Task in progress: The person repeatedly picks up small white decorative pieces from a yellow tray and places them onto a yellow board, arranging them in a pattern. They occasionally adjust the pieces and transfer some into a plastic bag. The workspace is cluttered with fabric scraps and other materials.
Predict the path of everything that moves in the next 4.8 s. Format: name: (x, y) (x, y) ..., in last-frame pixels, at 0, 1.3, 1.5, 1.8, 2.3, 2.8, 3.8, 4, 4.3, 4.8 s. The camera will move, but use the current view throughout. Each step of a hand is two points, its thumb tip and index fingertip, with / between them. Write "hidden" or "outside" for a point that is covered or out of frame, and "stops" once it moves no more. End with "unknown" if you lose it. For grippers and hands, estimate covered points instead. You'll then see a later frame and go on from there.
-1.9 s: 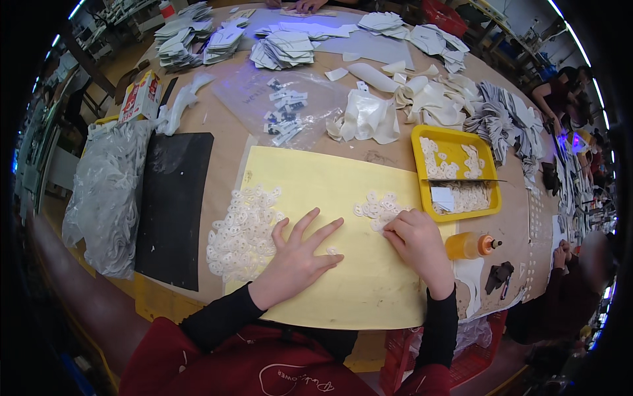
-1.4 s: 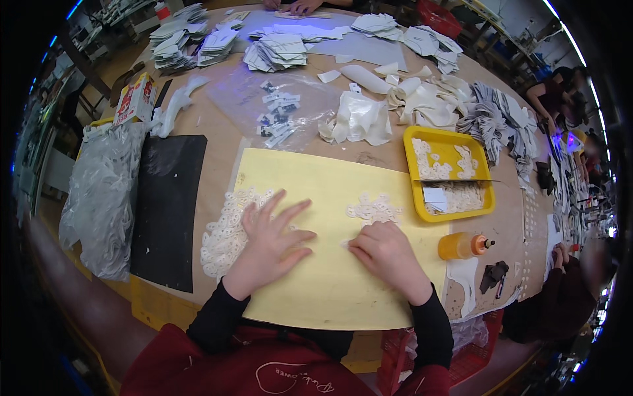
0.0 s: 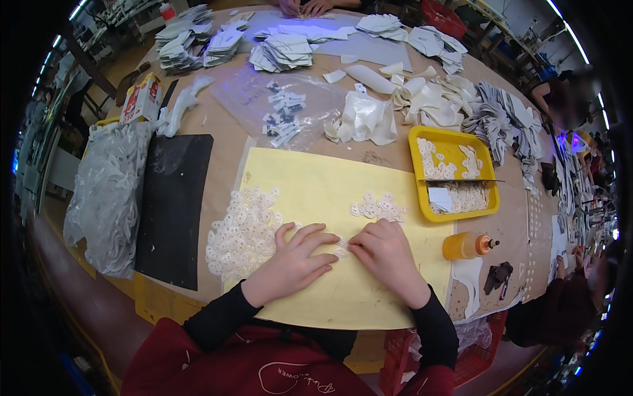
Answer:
small white decorative piece: hidden hidden hidden (376, 223) (365, 232) (353, 238) hidden hidden hidden hidden
small white decorative piece: hidden hidden hidden hidden hidden hidden (379, 221) (367, 227) (365, 224) (346, 238)
left hand: (327, 272)/(335, 261) (326, 266)/(336, 260) (324, 266)/(334, 259) (324, 264)/(334, 259) (324, 265)/(334, 258) (320, 256)/(329, 248) (293, 256)/(296, 226) (316, 268)/(324, 242) (334, 264)/(343, 249) (332, 260)/(340, 246)
right hand: (353, 248)/(356, 244) (358, 241)/(362, 232) (367, 232)/(374, 224) (379, 227)/(384, 223) (371, 238)/(375, 237) (364, 241)/(367, 237) (382, 230)/(388, 227) (365, 239)/(375, 238) (372, 228)/(378, 224) (360, 242)/(363, 238)

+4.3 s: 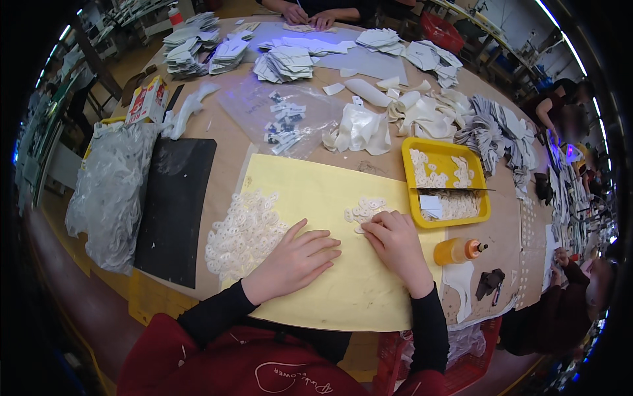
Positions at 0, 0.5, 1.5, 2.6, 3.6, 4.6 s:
small white decorative piece: (359, 230) (341, 243) (344, 249) hidden hidden hidden
left hand: (328, 267)/(337, 253) (327, 263)/(334, 249) (330, 271)/(342, 253) (332, 279)/(340, 260) (327, 268)/(336, 255) (328, 268)/(339, 250)
right hand: (366, 233)/(371, 230) (354, 247)/(357, 243) (366, 234)/(370, 226) (363, 231)/(362, 217) (370, 223)/(371, 214) (365, 239)/(357, 229)

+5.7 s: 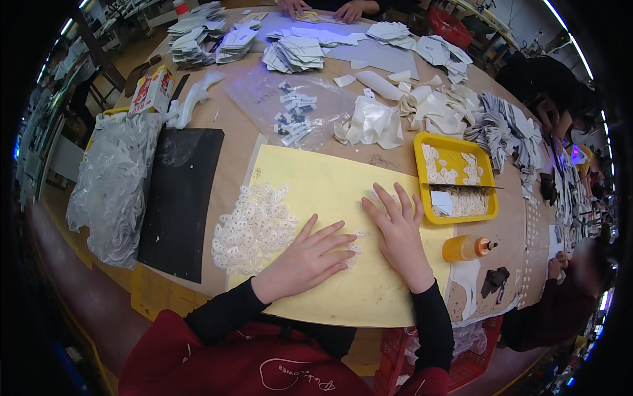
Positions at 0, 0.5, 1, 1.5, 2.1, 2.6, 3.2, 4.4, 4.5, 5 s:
left hand: (343, 269)/(351, 256) (338, 260)/(346, 248) (330, 247)/(338, 233) (354, 266)/(369, 237) (294, 233)/(301, 210) (333, 230)/(339, 222) (338, 262)/(337, 255) (338, 273)/(344, 267) stops
right hand: (375, 221)/(371, 212) (366, 230)/(370, 225) (369, 230)/(369, 224) (402, 211)/(403, 203) (380, 216)/(382, 203) (358, 223)/(359, 216) (380, 207)/(383, 199) (361, 245)/(359, 239) (365, 244)/(366, 238) (380, 228)/(381, 220)

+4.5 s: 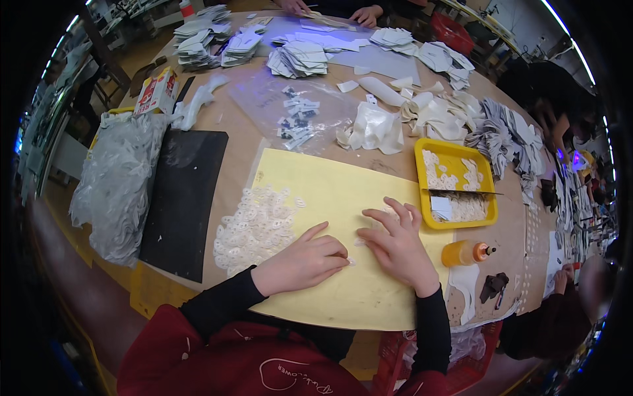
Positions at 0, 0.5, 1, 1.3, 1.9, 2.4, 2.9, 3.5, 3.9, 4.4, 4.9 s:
small white decorative piece: hidden (377, 223) (358, 228) (355, 233) (361, 232) hidden hidden hidden hidden hidden hidden
small white decorative piece: hidden hidden hidden hidden hidden (387, 225) (365, 219) (363, 225) (356, 232) hidden hidden
left hand: (338, 272)/(344, 266) (337, 271)/(345, 262) (336, 256)/(343, 250) (334, 256)/(345, 244) (338, 262)/(348, 235) (340, 271)/(349, 250) (338, 263)/(346, 247) (336, 259)/(345, 244) (337, 258)/(345, 240) (343, 270)/(359, 239) (340, 263)/(357, 237)
right hand: (366, 245)/(366, 239) (380, 229)/(382, 221) (364, 232)/(364, 228) (363, 236)/(367, 232) (367, 239)/(368, 232) (396, 227)/(397, 221) (373, 230)/(377, 224) (372, 228)/(375, 227) (369, 234)/(364, 226) (393, 223)/(395, 217) (386, 228)/(393, 227)

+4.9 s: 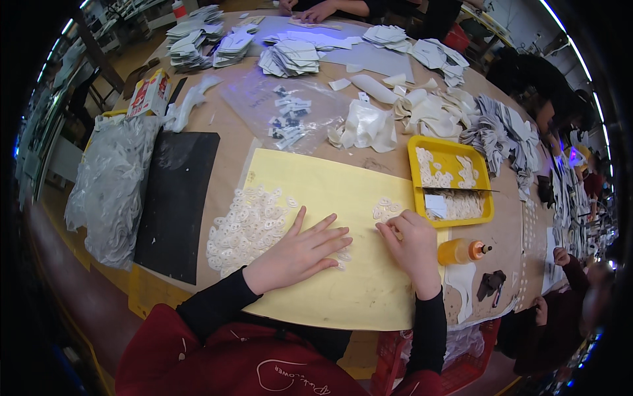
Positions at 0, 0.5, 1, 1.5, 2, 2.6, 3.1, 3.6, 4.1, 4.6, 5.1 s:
left hand: (334, 267)/(350, 240) (331, 261)/(345, 237) (331, 259)/(343, 236) (331, 260)/(345, 238) (330, 259)/(343, 239) (330, 261)/(343, 239) (331, 260)/(343, 241) (333, 258)/(345, 238) (344, 237)/(353, 209) (302, 235)/(306, 208) (338, 251)/(348, 231)
right hand: (380, 230)/(387, 229) (367, 226)/(371, 220) (369, 232)/(364, 224) (363, 233)/(365, 226) (369, 230)/(369, 222) (374, 227)/(378, 226) (381, 219)/(378, 213) (388, 210)/(393, 212) (405, 207)/(410, 205) (387, 218)/(387, 204) (367, 229)/(366, 218)

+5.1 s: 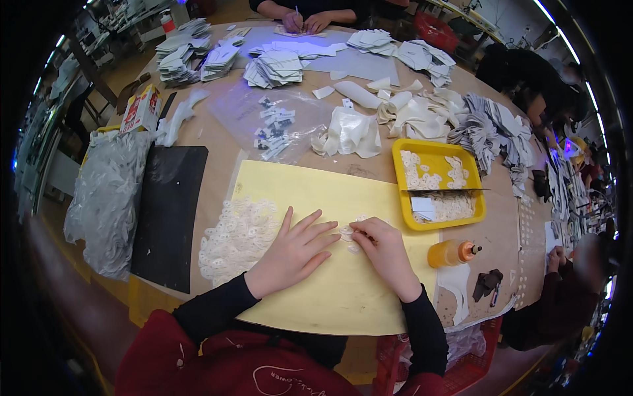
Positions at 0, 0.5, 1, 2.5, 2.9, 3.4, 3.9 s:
small white decorative piece: hidden hidden hidden (353, 249) (348, 248) (338, 247) (330, 249)
left hand: (326, 258)/(336, 238) (343, 279)/(352, 248) (340, 282)/(349, 264) (314, 234)/(315, 226) stops
right hand: (355, 235)/(354, 224) (373, 230)/(366, 215) (354, 241)/(354, 230) (359, 254)/(358, 246) (363, 246)/(363, 241) (355, 250)/(350, 243) (340, 247)/(344, 240)

